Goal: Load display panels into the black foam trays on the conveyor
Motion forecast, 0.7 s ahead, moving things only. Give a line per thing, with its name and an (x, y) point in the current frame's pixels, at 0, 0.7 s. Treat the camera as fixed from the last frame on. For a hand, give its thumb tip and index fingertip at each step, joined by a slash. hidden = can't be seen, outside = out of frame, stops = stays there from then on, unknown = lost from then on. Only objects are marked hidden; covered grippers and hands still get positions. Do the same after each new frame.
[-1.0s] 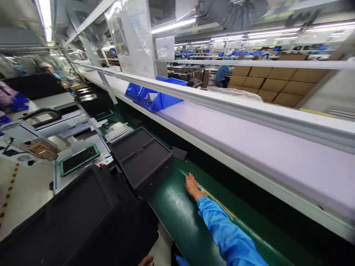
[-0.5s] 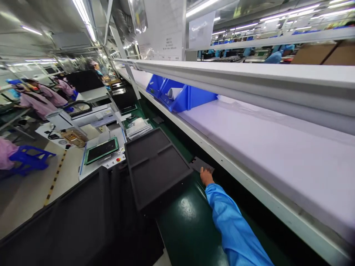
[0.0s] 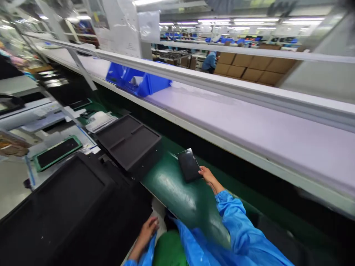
black display panel with silver back: (189, 164) outside
right hand: (197, 171)/(195, 169) outside

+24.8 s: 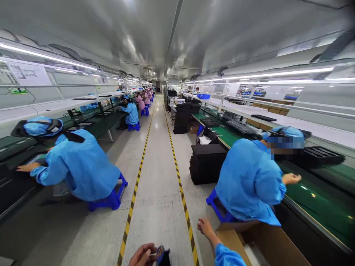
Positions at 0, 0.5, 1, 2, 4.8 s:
black display panel: hidden hidden hidden (216, 114) (208, 112)

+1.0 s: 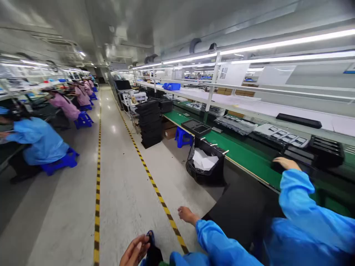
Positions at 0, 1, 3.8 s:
black display panel: hidden (211, 116) (190, 112)
left hand: (139, 239)/(145, 235) (172, 128)/(172, 132) unknown
right hand: (179, 214)/(177, 213) (189, 149)/(189, 150) (191, 114)/(192, 116)

